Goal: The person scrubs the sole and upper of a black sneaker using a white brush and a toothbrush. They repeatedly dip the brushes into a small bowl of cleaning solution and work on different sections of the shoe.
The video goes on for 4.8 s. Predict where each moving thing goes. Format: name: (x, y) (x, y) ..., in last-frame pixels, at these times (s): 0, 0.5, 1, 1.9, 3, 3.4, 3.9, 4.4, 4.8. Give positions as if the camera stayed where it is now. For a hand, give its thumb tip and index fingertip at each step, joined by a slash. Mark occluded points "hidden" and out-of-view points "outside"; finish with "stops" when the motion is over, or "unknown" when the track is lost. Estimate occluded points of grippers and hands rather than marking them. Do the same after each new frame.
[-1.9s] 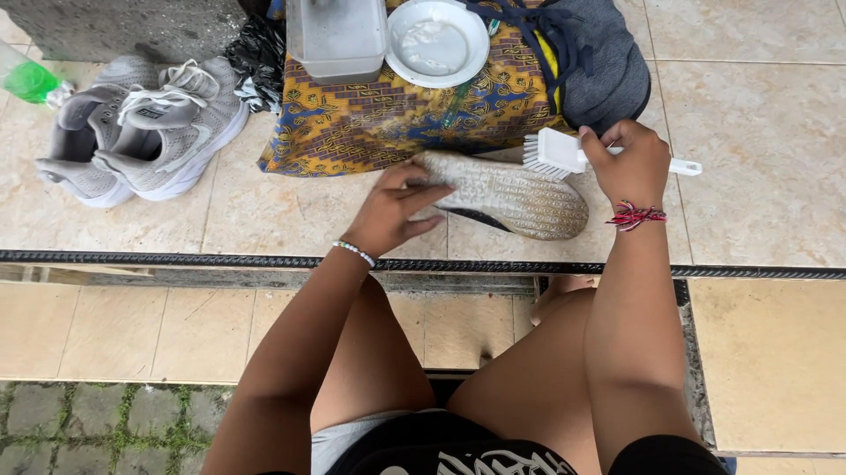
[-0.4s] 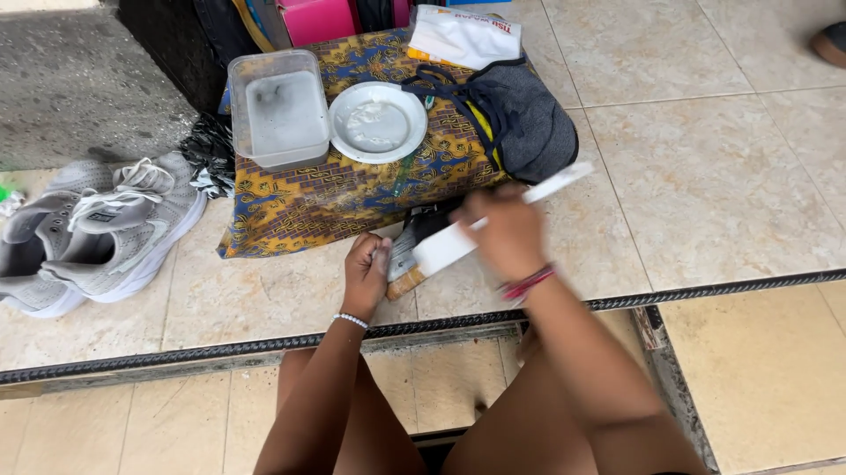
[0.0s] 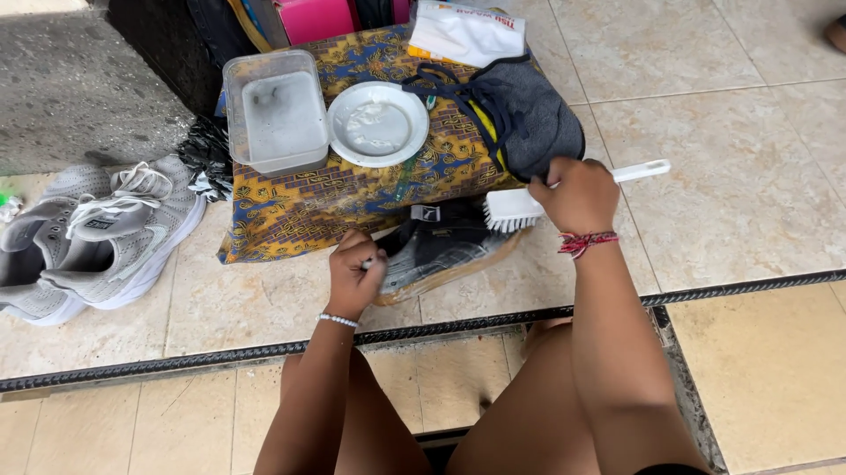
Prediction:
black sneaker with gum sole: (447, 248) (447, 253) (435, 250) (441, 238) (430, 249) (425, 249) stops
white scrub brush: (542, 199) (528, 216) (486, 237) (474, 245) (486, 226) (466, 259) (442, 256) (466, 236) (458, 234)
left hand: (385, 249)/(371, 271) (417, 254)/(405, 265) (432, 228)/(433, 233) (439, 230)/(422, 233) (417, 201)/(442, 219) (402, 206)/(419, 222) (393, 198)/(402, 209) (405, 205)/(424, 222) (396, 207)/(416, 221)
right hand: (532, 183)/(554, 187) (513, 199)/(534, 208) (472, 220)/(484, 229) (464, 226)/(470, 236) (461, 214)/(489, 224) (448, 238)/(469, 253) (423, 258)/(453, 251) (450, 221)/(468, 233) (447, 210)/(461, 234)

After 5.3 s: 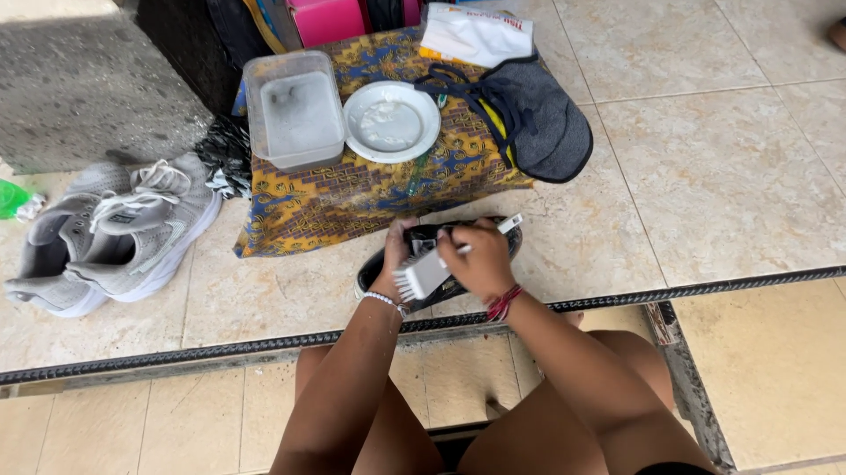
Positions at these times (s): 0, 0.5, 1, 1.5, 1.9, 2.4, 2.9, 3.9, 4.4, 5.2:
white scrub brush: (449, 260) (452, 256) (462, 249) (473, 232) (472, 245) (465, 274) (475, 255) (507, 225) (495, 237) (506, 237)
left hand: (419, 228)/(426, 241) (423, 243)/(434, 246) (420, 228)/(435, 239) (452, 265)/(448, 238) (424, 242)/(438, 245) (423, 236)/(437, 241) (425, 227)/(438, 238) (430, 227)/(449, 237) (435, 234)/(451, 243) (421, 229)/(437, 239)
right hand: (442, 236)/(446, 256) (440, 235)/(448, 243) (451, 227)/(456, 241) (476, 213)/(476, 231) (467, 230)/(469, 237) (443, 256)/(462, 270) (455, 238)/(469, 248) (502, 204)/(516, 221) (484, 209)/(497, 231) (508, 213)/(512, 230)

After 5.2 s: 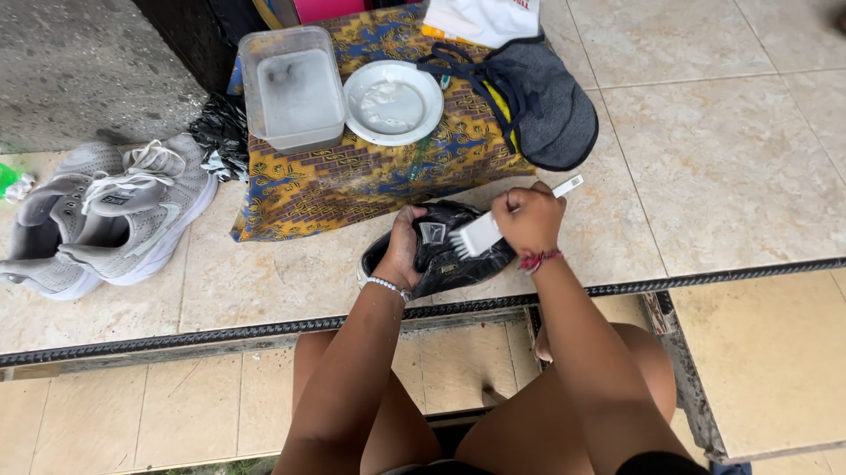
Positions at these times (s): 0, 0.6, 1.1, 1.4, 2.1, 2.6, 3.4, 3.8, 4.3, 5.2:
white scrub brush: (501, 223) (455, 275) (481, 236) (502, 216) (514, 214) (506, 207) (493, 226) (497, 224) (510, 216) (501, 227)
left hand: (415, 213)/(431, 224) (415, 212)/(431, 220) (390, 182)/(398, 208) (394, 183)/(399, 212) (407, 186)/(405, 199) (414, 174)/(426, 206) (418, 185)/(421, 201) (418, 220)/(423, 236) (419, 220)/(420, 243) (422, 221)/(435, 234)
right hand: (503, 198)/(507, 216) (444, 254)/(454, 272) (473, 211)/(474, 225) (492, 198)/(491, 207) (512, 194)/(510, 211) (506, 184)/(506, 205) (486, 199)/(489, 219) (488, 200)/(490, 215) (507, 195)/(509, 210) (496, 205)/(499, 218)

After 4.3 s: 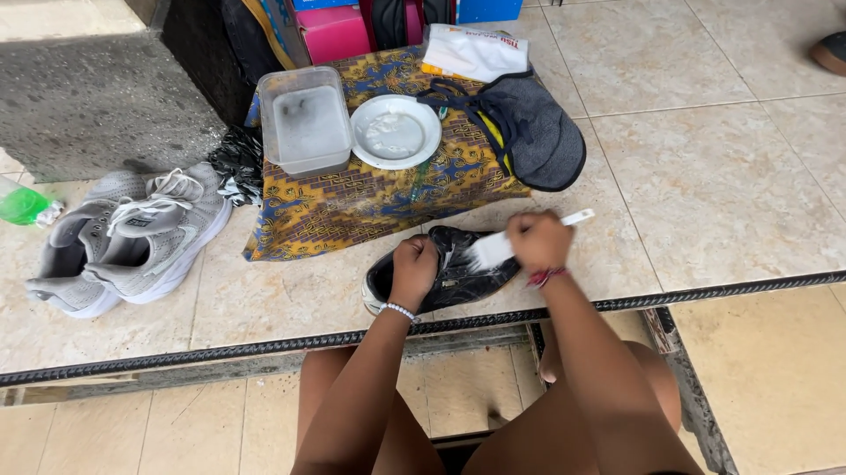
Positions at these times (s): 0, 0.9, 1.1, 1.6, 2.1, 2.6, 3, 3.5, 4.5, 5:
white scrub brush: (516, 240) (507, 250) (511, 255) (477, 274) (465, 268) (494, 248) (483, 258) (507, 233) (516, 249) (489, 271)
left hand: (427, 244)/(429, 266) (430, 245)/(443, 258) (476, 250)/(470, 242) (424, 249)/(432, 251) (433, 240)/(445, 245) (426, 240)/(439, 246) (428, 244)/(440, 251) (439, 247)/(446, 247) (440, 238)/(452, 246) (410, 223)/(431, 241)
right hand: (512, 220)/(514, 234) (501, 229)/(505, 242) (509, 233)/(512, 252) (468, 248)/(470, 264) (462, 242)/(463, 258) (492, 222)/(493, 241) (480, 231)/(481, 246) (510, 210)/(507, 224) (511, 226)/(512, 239) (475, 249)/(475, 260)

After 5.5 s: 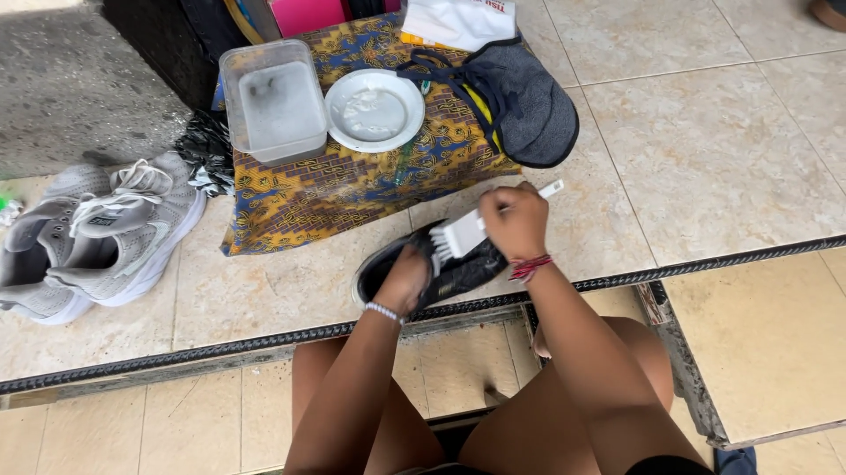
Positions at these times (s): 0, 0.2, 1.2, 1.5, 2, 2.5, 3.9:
black sneaker with gum sole: (436, 265) (441, 266) (454, 256) (449, 248) (438, 248) (422, 245) (433, 242)
white scrub brush: (486, 222) (497, 208) (537, 205) (534, 214) (501, 223) (469, 238) (443, 255)
left hand: (424, 256)/(431, 256) (443, 261)/(452, 247) (455, 235)/(463, 243) (415, 203)/(433, 219) (414, 182)/(406, 244) (424, 224)/(425, 230) (423, 205)/(441, 228)
right hand: (486, 196)/(488, 213) (503, 185)/(500, 209) (537, 182)/(533, 190) (537, 193)/(534, 209) (498, 196)/(498, 214) (462, 211)/(462, 230) (417, 248)/(444, 250)

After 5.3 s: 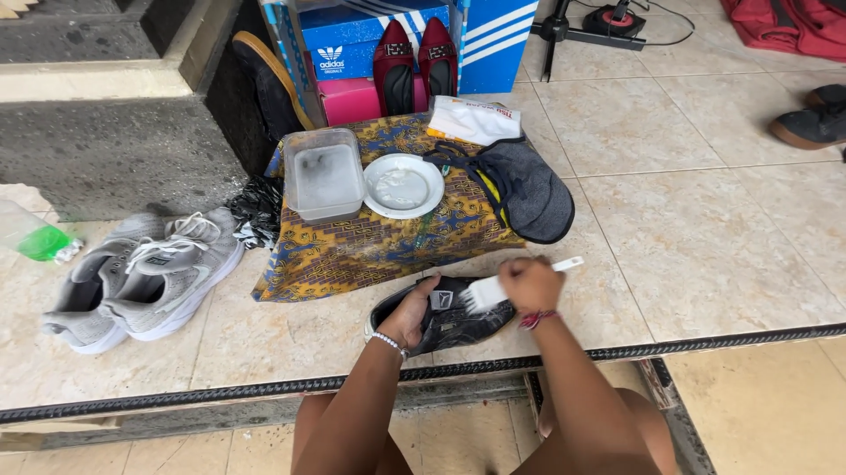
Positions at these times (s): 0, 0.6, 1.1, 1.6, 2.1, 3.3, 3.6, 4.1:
white scrub brush: (510, 285) (501, 282) (471, 308) (453, 325) (460, 312) (481, 295) (507, 282) (509, 274)
left hand: (431, 274)/(431, 292) (410, 273)/(422, 284) (415, 270)/(415, 277) (415, 273)/(423, 277) (412, 271)/(428, 284) (433, 282)/(440, 294) (432, 284)/(438, 296) (438, 290)/(442, 299)
right hand: (504, 266)/(505, 277) (498, 260)/(500, 279) (460, 285)/(458, 299) (444, 306)/(442, 322) (451, 294)/(452, 311) (480, 271)/(476, 285) (512, 262)/(512, 277) (511, 255)/(511, 271)

